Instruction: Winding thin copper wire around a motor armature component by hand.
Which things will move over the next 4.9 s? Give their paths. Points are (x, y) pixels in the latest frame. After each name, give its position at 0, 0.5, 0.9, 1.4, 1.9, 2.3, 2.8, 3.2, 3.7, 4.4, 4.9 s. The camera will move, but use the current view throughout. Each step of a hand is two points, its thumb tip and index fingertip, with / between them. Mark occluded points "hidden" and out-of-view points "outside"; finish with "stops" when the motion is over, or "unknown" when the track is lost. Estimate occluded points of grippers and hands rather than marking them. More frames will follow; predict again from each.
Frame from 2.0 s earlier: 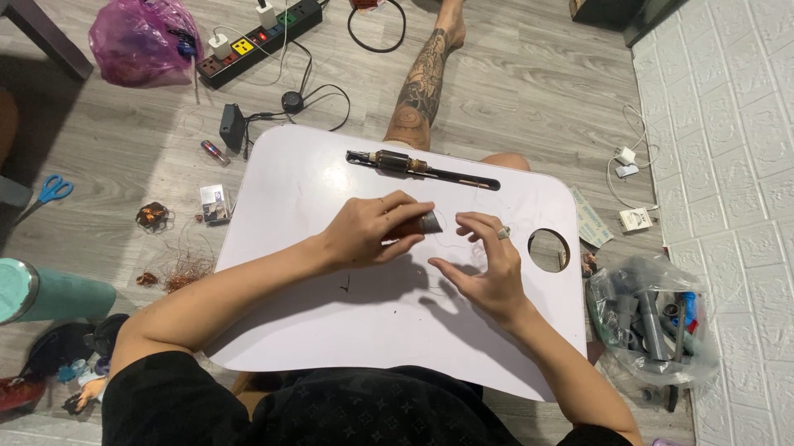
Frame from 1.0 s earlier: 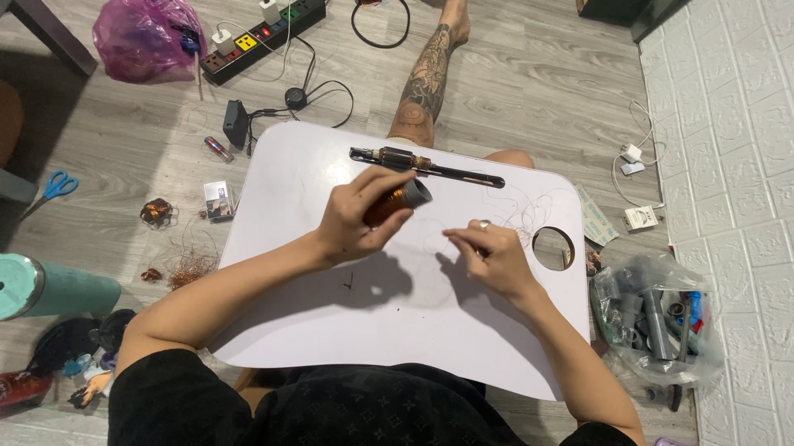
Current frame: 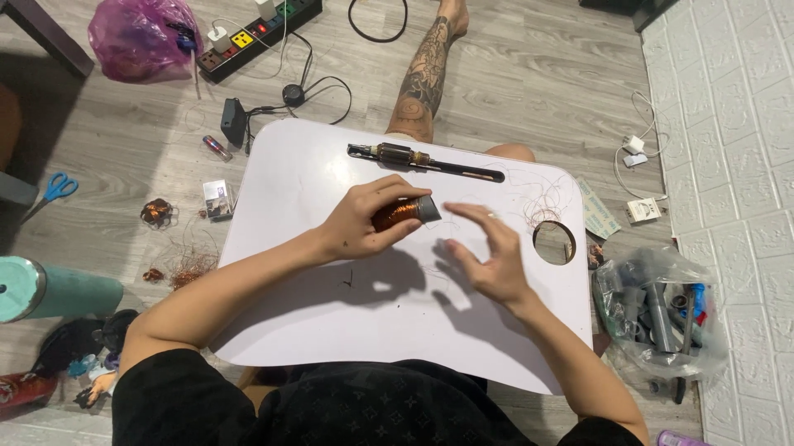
grey tube wound with copper wire: (404, 212) (412, 223) (414, 226) (414, 232) (413, 233) (418, 262) (408, 222) (406, 258) (414, 224) (413, 251) (420, 235)
loose strand of thin copper wire: (536, 206) (533, 208) (534, 209) (536, 210) (540, 215) (547, 212) (529, 207) (525, 229) (513, 232) (509, 227) (507, 217)
left hand: (420, 220)/(429, 192) (426, 231)/(429, 205) (428, 234)/(428, 210) (430, 236)/(425, 216) (428, 233)/(428, 220) (421, 268)/(421, 252) (423, 229)/(425, 205) (415, 274)/(421, 248) (419, 230)/(416, 212) (424, 263)/(426, 241) (414, 242)/(416, 224)
right hand: (452, 240)/(445, 204) (435, 237)/(439, 237) (434, 234)/(437, 221) (422, 241)/(431, 225) (426, 244)/(426, 237) (446, 239)/(446, 241) (442, 255)/(432, 251) (436, 250)/(425, 244) (432, 247)/(424, 249) (441, 239)/(432, 240) (440, 238)/(435, 242)

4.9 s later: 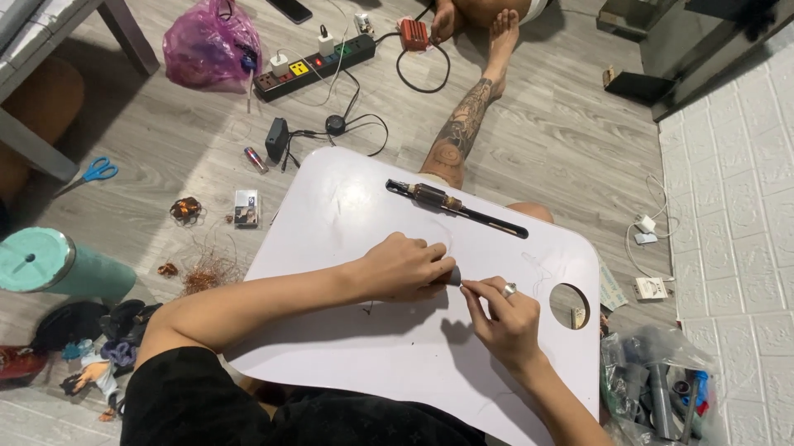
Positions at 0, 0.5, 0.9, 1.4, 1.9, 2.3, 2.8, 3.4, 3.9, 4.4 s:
grey tube wound with copper wire: (444, 276) (452, 277) (443, 312) (429, 292) (404, 262) (416, 244) (418, 249) (432, 283) (435, 302) (437, 272)
loose strand of thin copper wire: (533, 273) (529, 282) (528, 281) (519, 289) (545, 270) (577, 254) (554, 254) (475, 265) (482, 251) (497, 257)
left hand: (437, 282)/(442, 266) (457, 286)/(464, 260) (452, 325)/(461, 310) (436, 301)/(455, 290) (410, 249)/(439, 259) (428, 223)/(450, 226) (430, 230)/(446, 233) (446, 282)/(458, 277) (444, 315)/(460, 303) (452, 283)/(456, 261)
right hand: (467, 283)/(463, 285) (469, 299)/(478, 293) (472, 308)/(470, 313) (517, 275)/(523, 265) (580, 249)/(590, 241) (568, 247)/(612, 233) (545, 272)/(568, 285) (469, 286)/(481, 249) (471, 283)/(460, 280) (461, 303)/(455, 303)

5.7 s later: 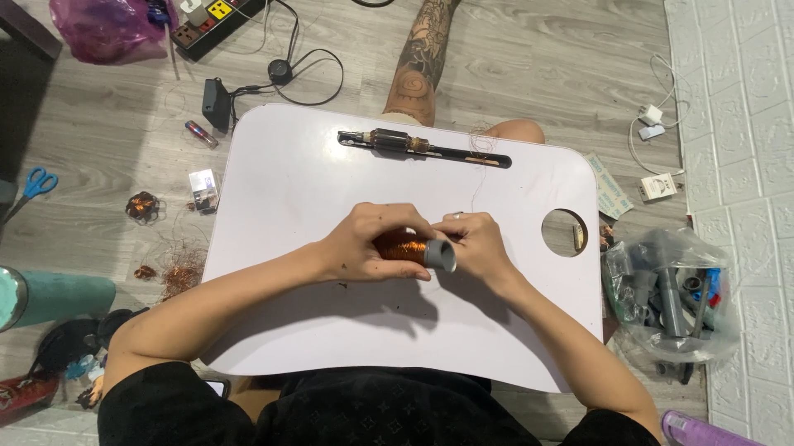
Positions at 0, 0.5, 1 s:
grey tube wound with copper wire: (413, 250) (411, 234) (411, 255)
left hand: (431, 274)/(436, 238) (418, 244)/(424, 226) (417, 268)/(428, 252)
right hand: (429, 230)/(425, 235) (465, 211)/(457, 211) (453, 247)/(437, 241)

